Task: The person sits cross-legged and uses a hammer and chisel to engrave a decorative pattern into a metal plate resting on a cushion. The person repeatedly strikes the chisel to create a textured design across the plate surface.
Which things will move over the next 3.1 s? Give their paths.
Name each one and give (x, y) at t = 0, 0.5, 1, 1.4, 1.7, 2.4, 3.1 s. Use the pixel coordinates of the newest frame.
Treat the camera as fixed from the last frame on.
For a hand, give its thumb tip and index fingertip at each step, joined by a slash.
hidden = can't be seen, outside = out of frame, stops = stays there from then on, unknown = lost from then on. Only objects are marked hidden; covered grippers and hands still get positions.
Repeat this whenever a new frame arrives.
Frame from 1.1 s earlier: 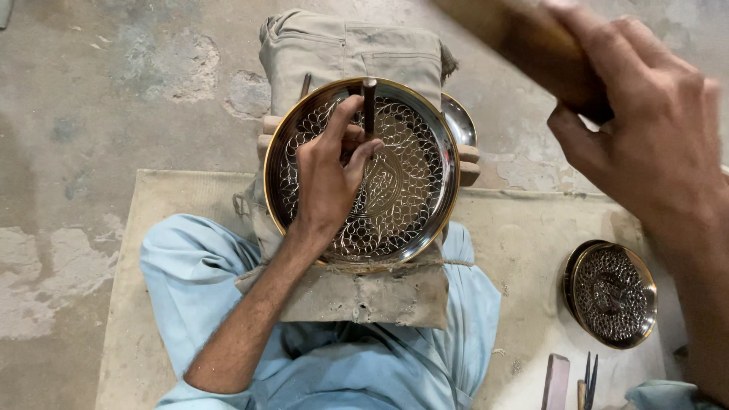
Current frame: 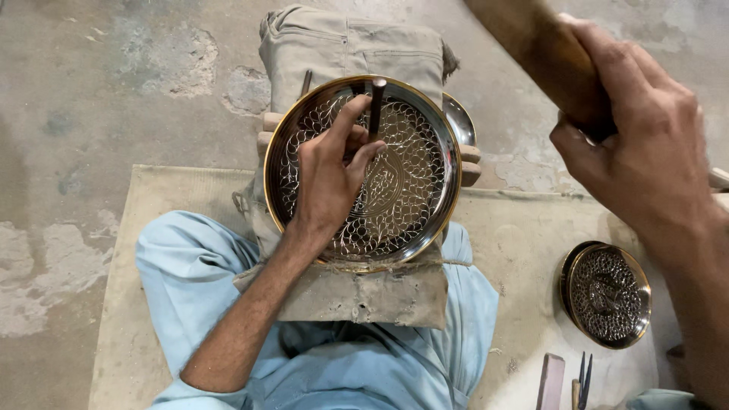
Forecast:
wooden mallet stick: (552, 59) (548, 64) (540, 73) (517, 107) (523, 104) (524, 118) (529, 133)
dark metal chisel: (375, 116) (377, 117) (379, 119) (382, 122) (382, 123) (384, 129) (391, 134)
left hand: (381, 137)/(371, 100) (381, 140)/(372, 99) (383, 147)/(375, 100) (382, 147)/(380, 104) (380, 146)/(381, 106) (383, 152)/(384, 108) (383, 161)/(392, 115)
right hand: (564, 121)/(549, 42) (567, 121)/(563, 44) (570, 135)/(568, 60) (570, 152)/(553, 83) (563, 145)/(556, 78) (564, 160)/(557, 93) (560, 172)/(555, 108)

